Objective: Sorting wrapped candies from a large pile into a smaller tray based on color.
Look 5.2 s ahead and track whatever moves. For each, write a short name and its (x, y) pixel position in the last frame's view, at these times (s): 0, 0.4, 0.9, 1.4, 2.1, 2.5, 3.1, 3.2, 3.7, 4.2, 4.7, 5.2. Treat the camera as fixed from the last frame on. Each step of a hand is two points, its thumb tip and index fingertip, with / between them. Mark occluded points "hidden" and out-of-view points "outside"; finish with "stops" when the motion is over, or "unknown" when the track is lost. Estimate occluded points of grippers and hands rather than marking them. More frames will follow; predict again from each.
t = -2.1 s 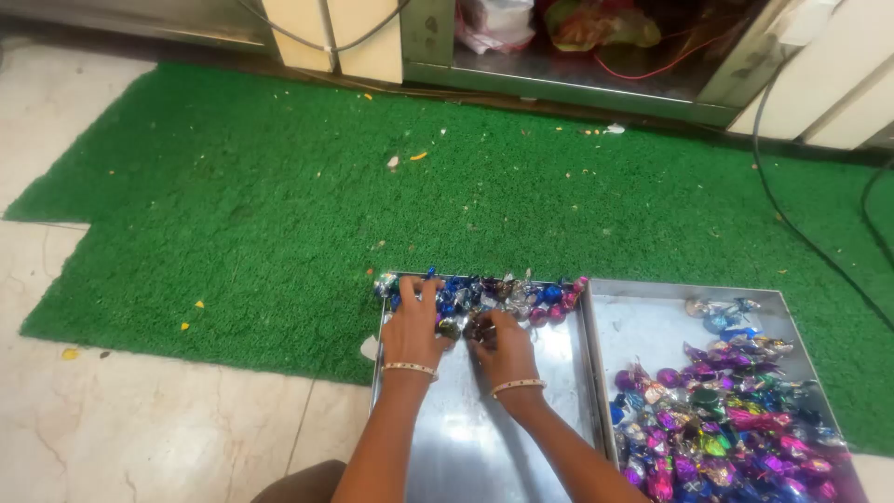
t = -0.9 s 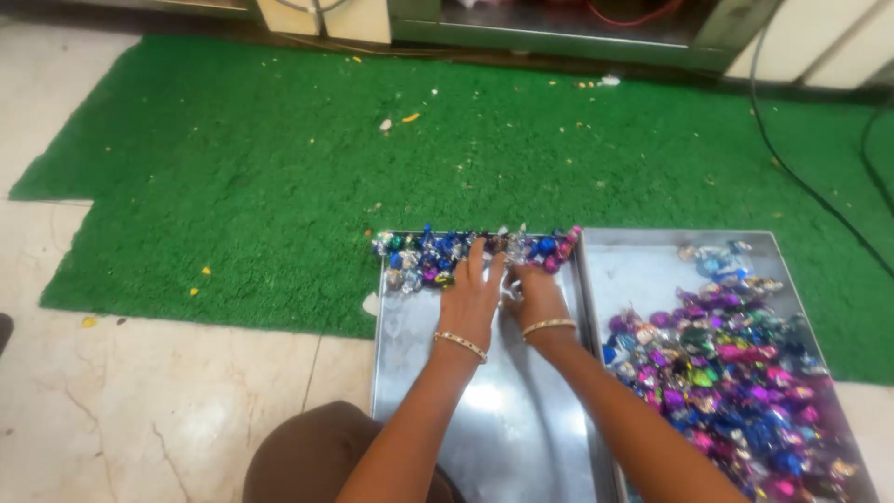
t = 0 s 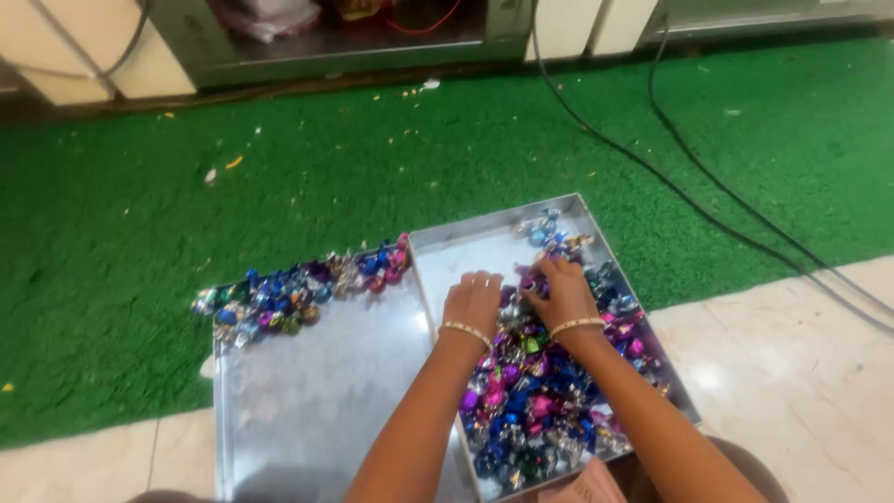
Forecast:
light blue wrapped candy: (538, 238) (538, 238) (538, 238) (529, 240) (515, 243) (410, 283) (332, 321) (332, 317) hidden hidden hidden hidden
dark blue and silver wrapped candy: (552, 226) (552, 226) (552, 226) (541, 237) (534, 239) (436, 269) (363, 312) (359, 311) (357, 315) (355, 310) (347, 310) (342, 309)
left hand: (487, 307)/(499, 279) (498, 291)/(513, 260) (518, 255)/(525, 209) (522, 255)/(529, 229) (522, 256)/(508, 237) (415, 290)/(402, 272) (309, 330)/(313, 297) (310, 322)/(317, 297) (315, 313)/(311, 301) (315, 322)/(313, 300) (322, 318)/(316, 302) (328, 321)/(313, 298)
right hand: (525, 294)/(533, 272) (561, 260)/(574, 234) (546, 247)/(562, 207) (533, 234)/(537, 220) (529, 236)/(516, 220) (417, 271)/(413, 260) (347, 321)/(340, 306) (344, 322)/(334, 300) (329, 319)/(334, 310) (331, 314)/(337, 308) (322, 313)/(332, 306) (330, 329)/(341, 300)

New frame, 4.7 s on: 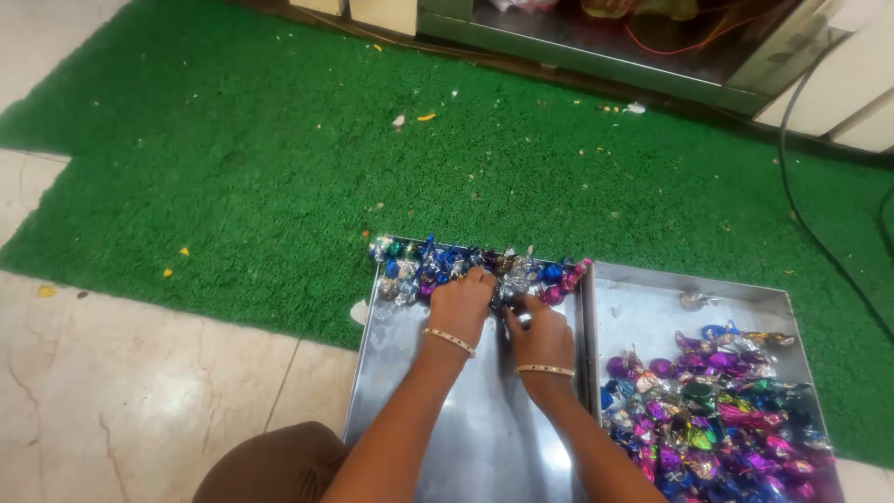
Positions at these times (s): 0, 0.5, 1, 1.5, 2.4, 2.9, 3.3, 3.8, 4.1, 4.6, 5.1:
bright blue wrapped candy: (718, 333) (718, 333) (718, 333) (718, 333) (726, 320) (732, 312) (648, 277) (562, 314) (528, 313) hidden hidden
gold wrapped candy: (775, 340) (775, 340) (775, 340) (775, 340) (778, 336) (775, 324) (761, 334) (743, 301) (621, 312) (582, 318) (573, 311)
left hand: (482, 305)/(484, 288) (490, 312)/(486, 283) (518, 317)/(537, 282) (681, 357)/(709, 339) (740, 359)/(754, 339) (755, 320)/(758, 316) (673, 286)/(677, 277) (573, 325)/(577, 312) (535, 324)/(536, 315) (535, 308)/(540, 307) (543, 308)/(546, 304)
right hand: (506, 308)/(513, 303) (503, 326)/(521, 301) (567, 325)/(574, 311) (763, 367)/(770, 357) (780, 350)/(790, 320) (751, 371)/(767, 328) (762, 343)/(756, 330) (731, 310)/(742, 297) (609, 327)/(625, 296) (569, 336)/(583, 299) (563, 322)/(576, 302)

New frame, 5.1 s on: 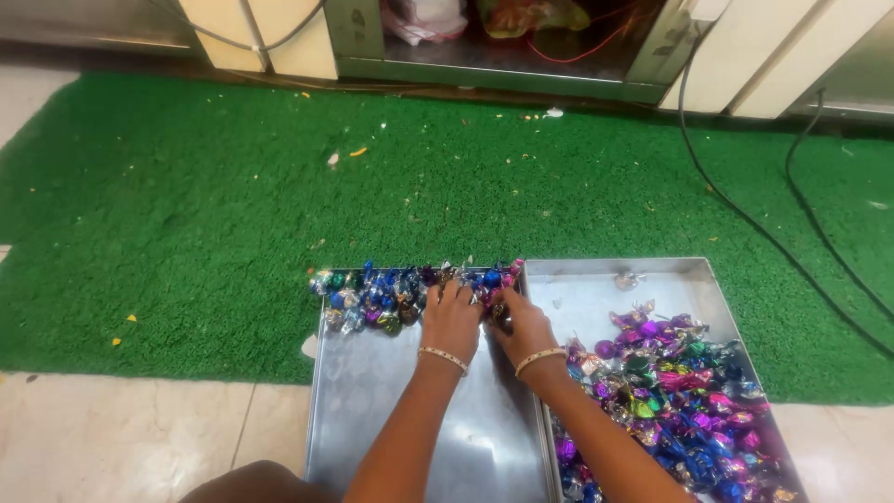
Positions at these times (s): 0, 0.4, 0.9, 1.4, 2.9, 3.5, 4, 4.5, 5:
gold wrapped candy: (499, 312) (496, 309) (494, 311) (499, 310) (480, 323) stops
silver wrapped candy: (627, 281) (627, 281) (627, 281) (627, 281) (645, 286) (651, 292) (562, 277) (510, 317) (501, 314)
dark pink wrapped candy: hidden hidden hidden hidden hidden (644, 287) (495, 308) (490, 328) (481, 311)
left hand: (472, 313)/(477, 309) (473, 320)/(476, 306) (471, 316)/(472, 302) (489, 332)/(485, 301) (635, 313)/(643, 271) (652, 282)/(650, 263) (510, 311)/(505, 312) (483, 337)/(498, 329) (483, 345)/(494, 338)
right hand: (490, 323)/(498, 302) (488, 323)/(498, 297) (492, 323)/(499, 292) (509, 333)/(504, 285) (651, 306)/(659, 272) (646, 292)/(656, 279) (558, 295)/(564, 271) (512, 329)/(509, 306) (505, 323)/(502, 301)

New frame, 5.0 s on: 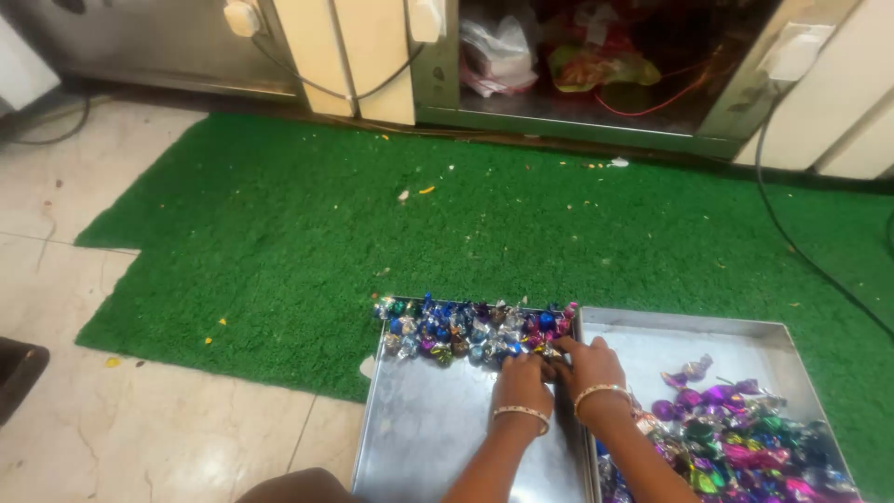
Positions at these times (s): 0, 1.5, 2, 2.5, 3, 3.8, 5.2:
magenta wrapped candy: hidden hidden hidden hidden (666, 402) (460, 399) hidden
purple wrapped candy: hidden hidden (740, 415) (717, 412) (696, 408) (548, 416) (416, 383)
left hand: (537, 384)/(548, 378) (678, 442)/(670, 428) (677, 450)/(674, 431) (689, 421)/(692, 405) (678, 435)/(683, 410) (455, 424)/(467, 405) (382, 389)/(386, 348)
right hand: (561, 365)/(559, 342) (688, 444)/(691, 403) (691, 448)/(683, 413) (698, 434)/(715, 402) (677, 409)/(694, 396) (535, 433)/(539, 402) (399, 392)/(397, 379)

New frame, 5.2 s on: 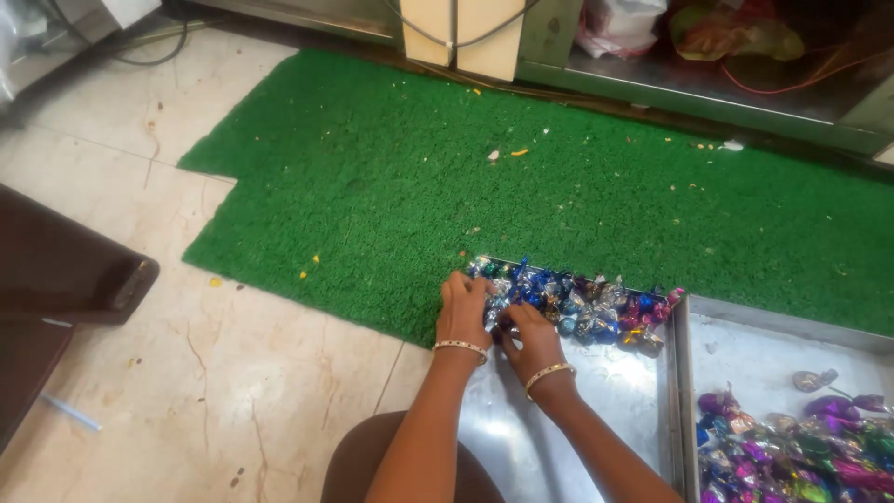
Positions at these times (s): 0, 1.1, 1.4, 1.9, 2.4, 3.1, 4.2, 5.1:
dark purple wrapped candy: hidden hidden hidden hidden hidden hidden (811, 398) (634, 394)
silver-green wrapped candy: hidden hidden hidden hidden hidden hidden (779, 370) (557, 383)
left hand: (481, 329)/(491, 291) (562, 349)/(567, 277) (680, 393)/(691, 330) (763, 436)/(780, 429) (746, 392)/(754, 373) (742, 419)/(753, 408) (769, 352)/(778, 361) (556, 409)/(558, 388)
right hand: (501, 335)/(502, 321) (629, 321)/(632, 312) (709, 367)/(714, 348) (826, 465)/(857, 422) (824, 465)/(851, 410) (799, 434)/(793, 413) (813, 382)/(804, 368) (610, 398)/(615, 376)

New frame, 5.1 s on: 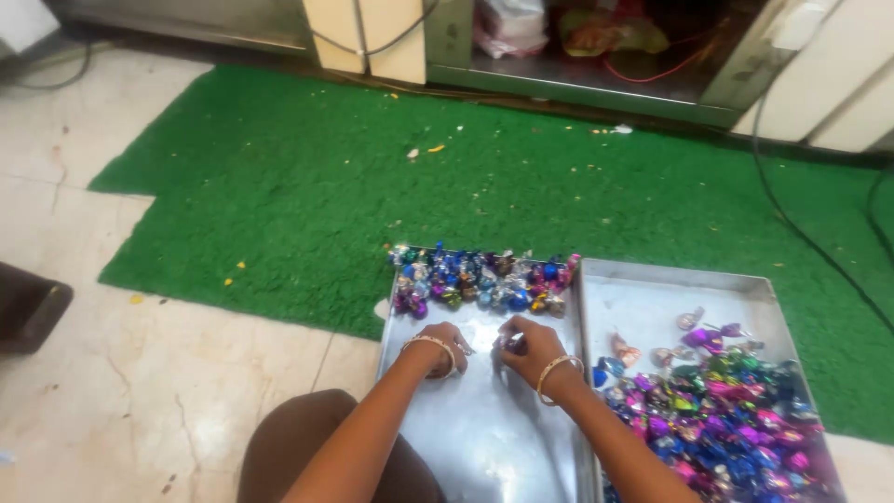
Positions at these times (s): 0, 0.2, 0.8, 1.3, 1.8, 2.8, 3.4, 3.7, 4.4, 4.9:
dark purple wrapped candy: (513, 342) (484, 339) (439, 310) (437, 298) (438, 290) stops
silver-green wrapped candy: (462, 349) (446, 363) (443, 345) (448, 333) (467, 317) (461, 309) (474, 308) (466, 295) stops
purple and silver wrapped candy: hidden hidden hidden hidden (447, 320) (451, 323) (459, 325) (461, 322) (498, 332) (495, 315)
left hand: (462, 372)/(465, 355) (438, 377)/(436, 363) (436, 361)/(433, 342) (448, 354)/(437, 336) (460, 345)/(460, 318) (461, 343)/(450, 332) (471, 353)/(454, 325) (468, 350)/(458, 319) (485, 360)/(486, 312) (487, 353)/(487, 309)
right hand: (501, 352)/(505, 333) (476, 352)/(478, 339) (442, 324)/(448, 312) (446, 311)/(450, 316) (456, 326)/(466, 309) (466, 319)/(465, 307) (468, 314)/(485, 308) (463, 310)/(475, 316) (499, 326)/(505, 320) (499, 318)/(505, 309)

